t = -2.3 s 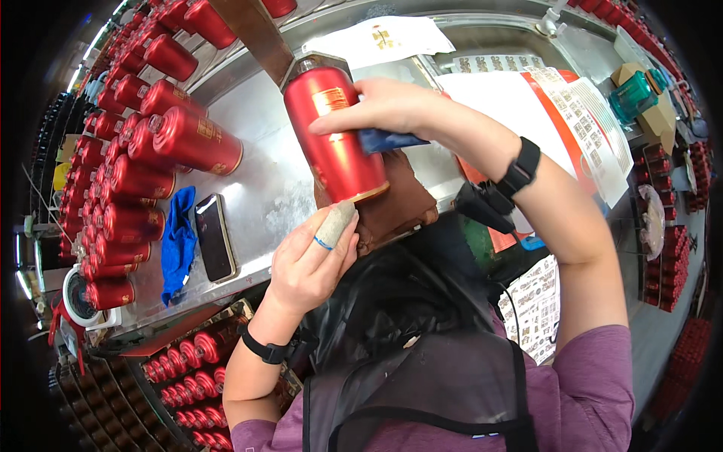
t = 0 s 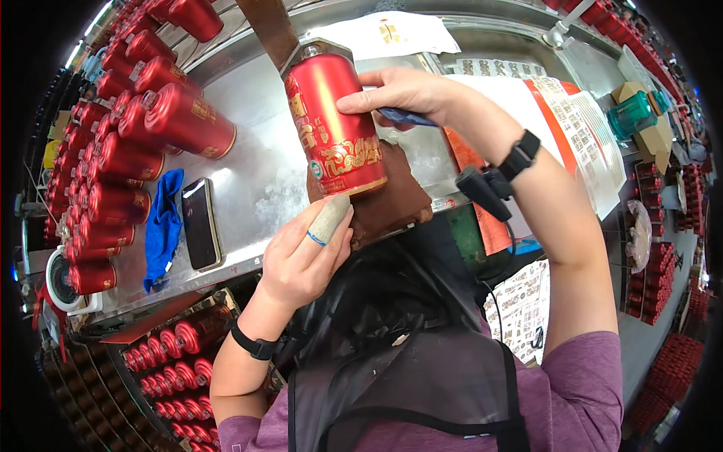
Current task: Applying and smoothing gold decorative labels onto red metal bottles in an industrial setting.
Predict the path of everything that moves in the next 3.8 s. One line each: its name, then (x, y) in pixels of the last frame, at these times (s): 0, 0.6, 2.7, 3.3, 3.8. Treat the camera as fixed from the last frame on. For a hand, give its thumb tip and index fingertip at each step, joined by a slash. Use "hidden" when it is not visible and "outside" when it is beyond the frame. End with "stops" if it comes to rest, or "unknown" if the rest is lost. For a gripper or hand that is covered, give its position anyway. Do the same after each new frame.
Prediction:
red bottle with gold decoration: (334, 122) (330, 124) (412, 182) outside outside
dark blue squeegee: (407, 116) (370, 146) hidden (291, 343) (216, 293)
left hand: (339, 228)/(347, 210) (334, 228)/(342, 212) (417, 203)/(303, 120) outside outside
right hand: (329, 108)/(338, 108) (292, 140)/(330, 118) (460, 163)/(394, 98) (251, 376)/(179, 349) (175, 334)/(153, 312)

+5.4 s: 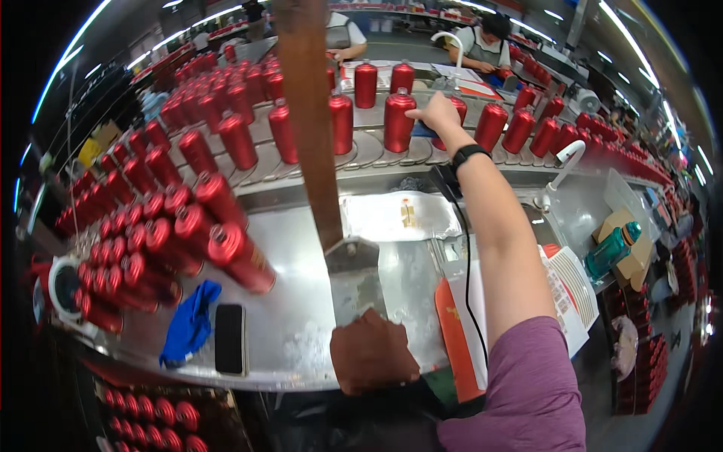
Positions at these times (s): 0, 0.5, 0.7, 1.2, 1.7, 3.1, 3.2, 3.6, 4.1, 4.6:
red embossed bottle: (451, 121) (415, 127) (420, 134) (361, 321) (354, 310) (342, 315) stops
dark blue squeegee: (423, 129) (425, 136) (462, 150) (414, 337) (403, 320) (467, 232) (470, 243) (465, 257) stops
left hand: (134, 449)/(107, 441) (213, 365)/(170, 329) (296, 344)/(264, 294) (376, 337)/(347, 290) (358, 314)/(347, 287) (345, 396)/(319, 345) stops
right hand: (406, 117)/(435, 102) (404, 116)/(432, 100) (414, 113)/(431, 103) (357, 305)/(379, 265) (356, 291)/(370, 263) (448, 219)/(448, 208) (451, 227)/(450, 218) (446, 238)/(445, 232) stops

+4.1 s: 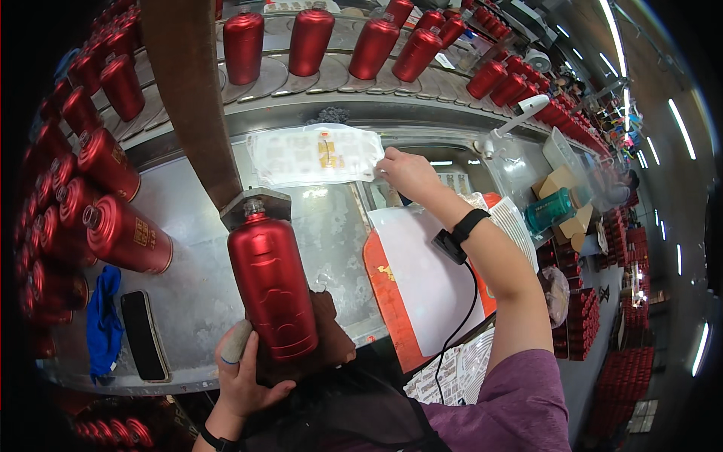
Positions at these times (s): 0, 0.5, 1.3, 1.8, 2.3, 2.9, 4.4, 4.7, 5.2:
dark blue squeegee: (406, 200) (404, 200) (391, 177) (382, 160) hidden hidden (388, 157) (385, 156) (300, 188)
translucent cover sheet: (316, 154) (316, 154) (316, 154) (316, 154) (316, 154) (316, 154) (316, 154) (316, 154) (335, 148)
right hand: (382, 176)/(382, 172) (381, 175)/(383, 172) (383, 172)/(388, 169) (370, 128)/(371, 124) (391, 166)/(391, 163) (393, 178)/(387, 166) (369, 139)/(370, 130) (373, 128)/(371, 128) (280, 159)/(283, 158)

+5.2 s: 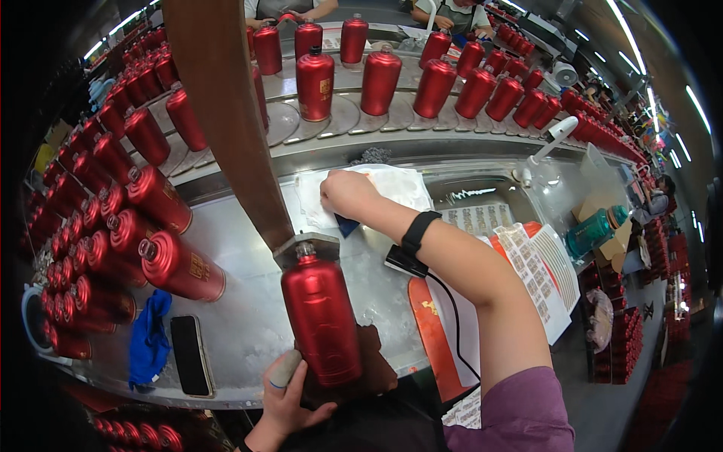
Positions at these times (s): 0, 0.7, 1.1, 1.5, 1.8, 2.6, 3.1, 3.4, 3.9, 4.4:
dark blue squeegee: (347, 225) (399, 184) (443, 151) (572, 277) (518, 365) (393, 175) (390, 187) (422, 168) (515, 305) (435, 207)
translucent cover sheet: (378, 189) (374, 186) (420, 156) (556, 286) (503, 347) (471, 338) stops
gold character decal: hidden hidden (374, 189) (374, 189) (374, 189) (373, 175) (372, 175) (391, 154) (474, 317) (474, 317)
left hand: (333, 402)/(304, 362) (337, 401)/(307, 359) (333, 394)/(303, 350) (328, 388)/(294, 345) (328, 388)/(288, 343) (331, 401)/(302, 362) (329, 395)/(299, 355) (328, 396)/(297, 355) (330, 398)/(296, 358) (349, 394)/(313, 347)
right hand: (327, 198)/(329, 197) (313, 198)/(313, 196) (428, 114)/(428, 112) (549, 232)/(545, 228) (489, 357)/(483, 349) (370, 163)/(376, 156) (370, 172)/(379, 162) (397, 143)/(396, 137) (482, 296)/(485, 267) (413, 190)/(431, 195)

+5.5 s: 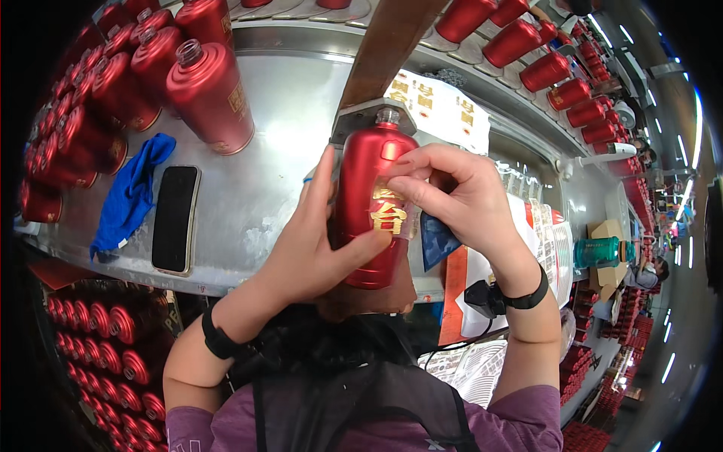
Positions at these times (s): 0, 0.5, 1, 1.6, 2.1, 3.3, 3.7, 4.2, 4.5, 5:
dark blue squeegee: (437, 241) (433, 235) (437, 236) (434, 231) (432, 231) (438, 96) (406, 139) (420, 199) (452, 191) (366, 238)
gold character decal: (389, 206) (384, 197) (383, 198) (381, 198) (382, 197) (369, 199) (367, 197) (365, 191) (372, 193) (393, 193)
left hand: (382, 242)/(328, 159) (385, 222)/(343, 149) (388, 225)/(343, 149) (387, 220)/(344, 145) (386, 219)/(343, 145) (385, 188)/(350, 134) (377, 194)/(342, 136) (368, 288)/(327, 176) (371, 289)/(327, 178) (383, 292)/(338, 178)
right hand: (397, 185)/(393, 174) (397, 177)/(406, 170) (398, 177)/(406, 170) (397, 167)/(406, 165) (395, 167)/(403, 164) (421, 110)/(424, 103) (408, 136)/(410, 119) (415, 215)/(415, 195) (441, 204)/(442, 186) (405, 241)/(389, 226)

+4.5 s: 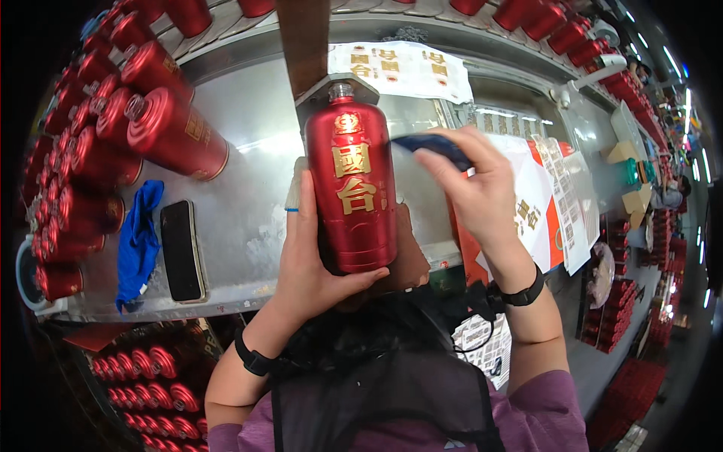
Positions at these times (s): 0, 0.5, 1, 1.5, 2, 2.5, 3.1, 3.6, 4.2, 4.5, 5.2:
red embossed bottle: (351, 184) (358, 180) (365, 183) (359, 185) (358, 185) (337, 181) (338, 183) (334, 182) (336, 172) (346, 178) (356, 182)
dark blue squeegee: (432, 148) (350, 222) (385, 109) (376, 133) (380, 145) hidden hidden (585, 229) (581, 262) (599, 262) (421, 255)
gold character decal: (352, 173) (372, 166) (378, 173) (371, 177) (367, 178) (347, 170) (324, 162) (314, 167) (301, 180) hidden hidden
small square gold decal: hidden hidden hidden hidden hidden hidden hidden hidden (574, 240) (584, 249) (366, 175)
left hand: (380, 270)/(299, 172) (391, 271)/(309, 169) (392, 274)/(314, 171) (387, 275)/(312, 173) (383, 276)/(311, 174) (364, 265)/(297, 173) (351, 250)/(299, 167) (352, 262)/(289, 175) (337, 246)/(297, 180) (361, 250)/(316, 173) (370, 266)/(303, 167)
right hand: (425, 165)/(419, 145) (393, 213)/(369, 203) (387, 164)/(361, 142) (382, 165)/(364, 146) (390, 157)/(375, 140) (345, 208)/(336, 200) (343, 130)/(342, 114) (593, 214)/(586, 211) (570, 240)/(575, 248) (582, 248)/(585, 254) (382, 206)/(373, 187)

